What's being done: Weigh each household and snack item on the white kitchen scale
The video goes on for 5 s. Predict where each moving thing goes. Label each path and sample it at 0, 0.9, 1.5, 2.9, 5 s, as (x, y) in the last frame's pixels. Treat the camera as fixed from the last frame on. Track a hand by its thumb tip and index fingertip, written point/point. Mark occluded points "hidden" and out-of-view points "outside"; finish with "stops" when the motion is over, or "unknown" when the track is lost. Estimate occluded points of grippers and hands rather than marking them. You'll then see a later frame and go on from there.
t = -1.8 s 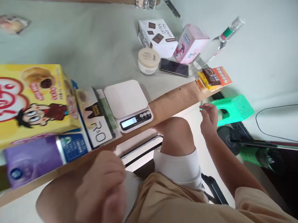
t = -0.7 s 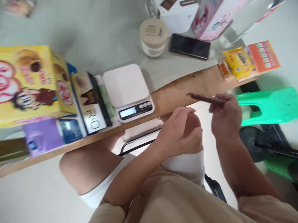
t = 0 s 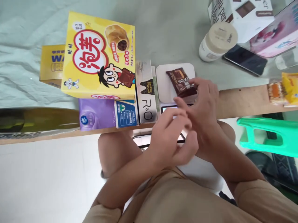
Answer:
brown cocoa snack packet: (182, 82) (179, 83) (177, 84) (163, 66) (146, 58)
small yellow packet: (291, 88) (291, 88) (291, 88) (291, 88) outside
left hand: (193, 133)/(192, 131) (180, 136)/(181, 147) (196, 162)/(182, 158) (196, 180)/(178, 165) outside/(288, 88)
right hand: (174, 97)/(186, 85) (196, 98)/(192, 93) (170, 94)/(177, 76) (159, 72)/(165, 45) outside

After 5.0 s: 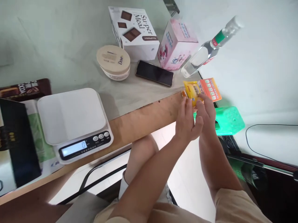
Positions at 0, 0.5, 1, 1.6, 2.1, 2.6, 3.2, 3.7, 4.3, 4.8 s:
small yellow packet: (193, 92) (189, 93) (93, 125) (31, 135) (43, 136) (43, 136) (52, 126) (48, 80) (7, 84) (13, 92)
left hand: (200, 116)/(189, 100) (211, 122)/(198, 101) (135, 178)/(108, 132) (64, 172)/(29, 141) outside/(50, 214) unknown
right hand: (196, 102)/(196, 95) (195, 105)/(193, 99) (121, 142)/(120, 120) (71, 145)/(77, 119) (94, 144)/(89, 129) (94, 138)/(87, 125) (40, 133)/(54, 109) (56, 97)/(36, 69) (6, 102)/outside outside

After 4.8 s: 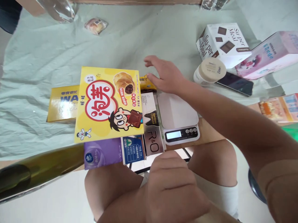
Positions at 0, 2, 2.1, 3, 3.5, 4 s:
clear-wrapped orange pastry: (272, 110) (239, 102) (205, 102) (178, 110) stops
right hand: (147, 77)/(142, 63) (251, 135)/(238, 116) (226, 136)/(209, 118) (216, 99)/(206, 96) (206, 99)/(200, 98) (177, 117)/(180, 107)

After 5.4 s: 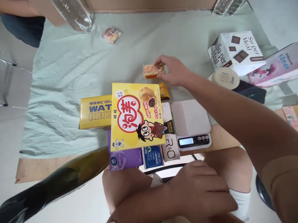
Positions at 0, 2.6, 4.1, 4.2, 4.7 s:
clear-wrapped orange pastry: (153, 70) (149, 78) stops
orange box: (291, 116) (215, 118) (216, 121) (216, 121) (209, 119)
left hand: outside/(226, 207) (260, 182)/(211, 122) (222, 144)/(225, 134) (227, 138)/(211, 115) (236, 149)/(212, 115)
right hand: (158, 78)/(154, 69) (225, 133)/(219, 109) (227, 135)/(237, 124) (219, 134)/(228, 122) (210, 136)/(220, 114)

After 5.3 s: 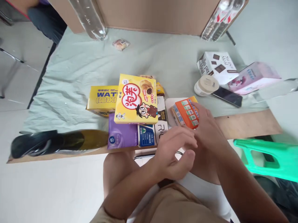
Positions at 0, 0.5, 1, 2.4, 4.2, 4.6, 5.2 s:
orange box: (186, 113) (195, 61) hidden (119, 72) stops
clear glass bottle with green neck label: (272, 93) (272, 93) (272, 93) (272, 93) outside (255, 90) (199, 94)
left hand: (199, 153)/(199, 151) (202, 186)/(190, 181) outside/(187, 179) (223, 167)/(207, 164) outside (240, 130)/(232, 103) (208, 146)/(208, 122)
right hand: (181, 125)/(189, 104) (192, 67)/(192, 57) unknown

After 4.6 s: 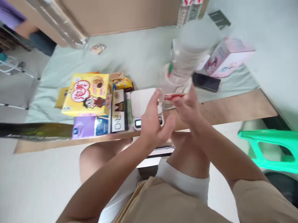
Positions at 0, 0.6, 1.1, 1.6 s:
clear glass bottle with green neck label: (179, 71) (144, 84) stops
left hand: (171, 115)/(161, 89) (146, 134)/(130, 110) (154, 146)/(155, 136) (151, 147)/(154, 142)

